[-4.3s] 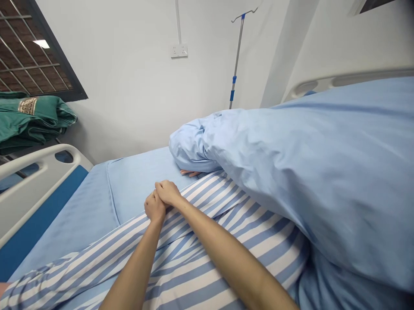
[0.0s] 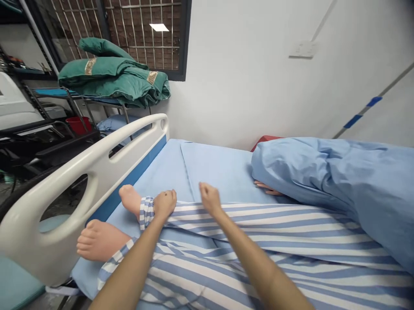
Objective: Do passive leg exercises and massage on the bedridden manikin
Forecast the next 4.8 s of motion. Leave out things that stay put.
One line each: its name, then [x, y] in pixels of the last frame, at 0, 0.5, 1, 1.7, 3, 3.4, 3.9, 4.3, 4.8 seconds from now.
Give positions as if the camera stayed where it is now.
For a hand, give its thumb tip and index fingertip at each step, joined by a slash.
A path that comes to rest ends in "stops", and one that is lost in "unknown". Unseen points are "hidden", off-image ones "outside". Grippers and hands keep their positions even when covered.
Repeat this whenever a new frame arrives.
left hand: [173, 191]/[171, 196] [172, 186]/[173, 193] [177, 186]/[181, 196] [186, 187]/[187, 195] [204, 185]/[204, 196] [210, 186]/[211, 198] [213, 187]/[213, 199] [223, 182]/[223, 192] [227, 186]/[228, 198]
right hand: [201, 183]/[200, 194] [176, 187]/[174, 198] [181, 185]/[178, 196] [190, 187]/[186, 197] [208, 185]/[202, 195] [208, 183]/[202, 191] [135, 180]/[130, 191] [228, 183]/[224, 193] [233, 183]/[229, 192]

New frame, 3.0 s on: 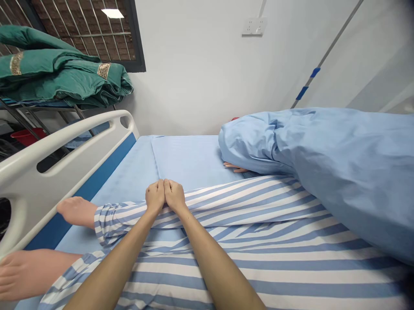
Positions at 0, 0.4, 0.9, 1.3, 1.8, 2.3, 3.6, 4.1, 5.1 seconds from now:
left hand: [162, 179]/[163, 190] [169, 179]/[172, 191] [172, 180]/[175, 191] [181, 172]/[181, 183] [186, 176]/[189, 187] [198, 174]/[198, 185] [220, 171]/[224, 181] [234, 162]/[237, 172] [255, 165]/[257, 176]
right hand: [166, 179]/[163, 190] [167, 177]/[162, 186] [76, 192]/[69, 207] [183, 172]/[180, 184] [191, 171]/[188, 181] [203, 172]/[200, 184] [222, 167]/[220, 177] [242, 162]/[240, 172] [260, 158]/[253, 168]

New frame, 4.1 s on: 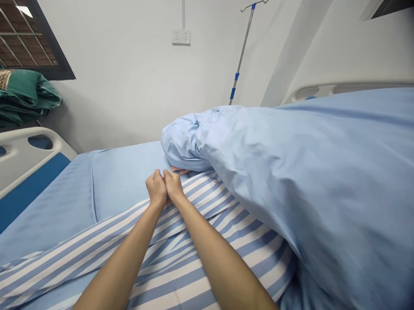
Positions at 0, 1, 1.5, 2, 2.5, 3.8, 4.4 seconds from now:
left hand: [156, 172]/[159, 182] [178, 170]/[182, 181] [182, 158]/[184, 167] [190, 162]/[192, 172] [194, 164]/[197, 174] [22, 249]/[39, 253] [34, 234]/[51, 241]
right hand: [164, 171]/[163, 182] [179, 163]/[176, 174] [189, 160]/[184, 170] [193, 160]/[190, 169] [196, 159]/[195, 168] [11, 236]/[24, 252] [30, 232]/[35, 246]

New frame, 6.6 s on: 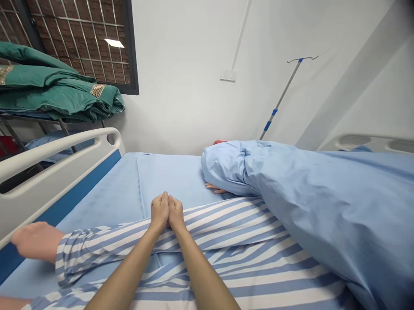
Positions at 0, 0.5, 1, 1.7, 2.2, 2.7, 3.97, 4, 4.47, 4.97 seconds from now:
left hand: [164, 195]/[166, 207] [170, 199]/[172, 211] [180, 197]/[183, 207] [198, 192]/[201, 203] [206, 190]/[207, 200] [214, 191]/[216, 202] [235, 188]/[238, 196] [235, 188]/[238, 196] [195, 211]/[194, 232] [83, 287]/[95, 277]
right hand: [164, 200]/[164, 197] [177, 195]/[175, 207] [184, 191]/[181, 202] [203, 187]/[201, 198] [210, 189]/[207, 200] [216, 186]/[215, 196] [245, 181]/[238, 188] [246, 181]/[239, 188] [242, 184]/[235, 190] [212, 213]/[213, 223]

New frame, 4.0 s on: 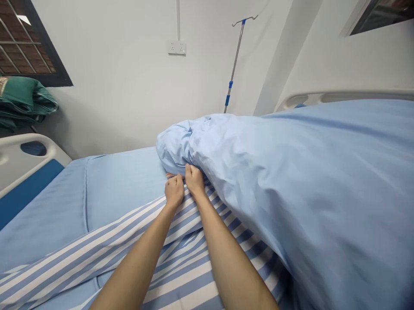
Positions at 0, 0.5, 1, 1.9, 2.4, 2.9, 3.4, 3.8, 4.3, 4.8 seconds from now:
left hand: [178, 175]/[185, 182] [109, 223]/[110, 248] outside outside outside outside outside outside outside outside
right hand: [187, 165]/[183, 174] [185, 169]/[183, 176] [139, 215]/[144, 225] outside outside outside outside outside outside outside

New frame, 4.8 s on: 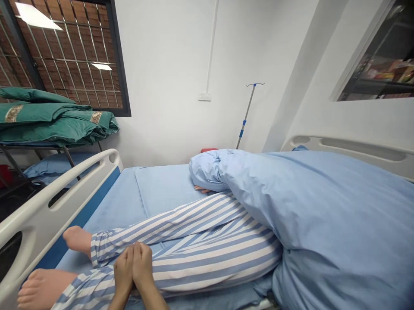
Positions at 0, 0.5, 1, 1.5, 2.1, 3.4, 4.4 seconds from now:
left hand: [134, 246]/[137, 252] [138, 247]/[138, 254] [145, 245]/[148, 248] [145, 251]/[148, 251] [152, 243]/[157, 246] [170, 242]/[174, 245] [182, 242]/[185, 250]
right hand: [138, 242]/[131, 256] [142, 245]/[137, 256] [147, 243]/[141, 255] [148, 246]/[144, 258] [154, 241]/[149, 255] [175, 240]/[171, 252] [189, 239]/[186, 251]

